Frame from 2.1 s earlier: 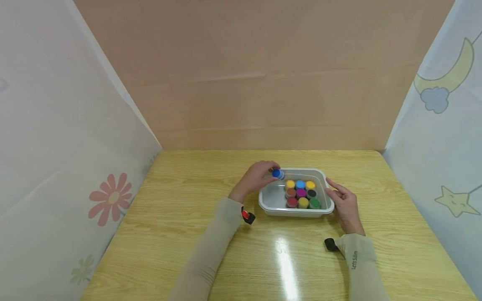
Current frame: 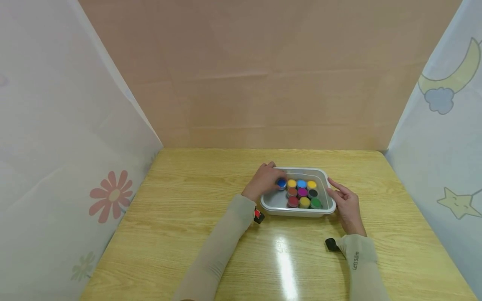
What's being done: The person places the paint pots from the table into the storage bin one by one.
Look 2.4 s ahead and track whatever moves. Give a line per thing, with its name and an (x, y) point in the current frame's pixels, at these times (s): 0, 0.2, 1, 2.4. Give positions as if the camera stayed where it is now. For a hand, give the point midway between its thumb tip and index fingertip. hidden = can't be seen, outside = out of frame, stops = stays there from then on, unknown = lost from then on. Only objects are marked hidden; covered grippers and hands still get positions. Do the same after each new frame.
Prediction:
left hand: (290, 186) (289, 186) (290, 186) (271, 185)

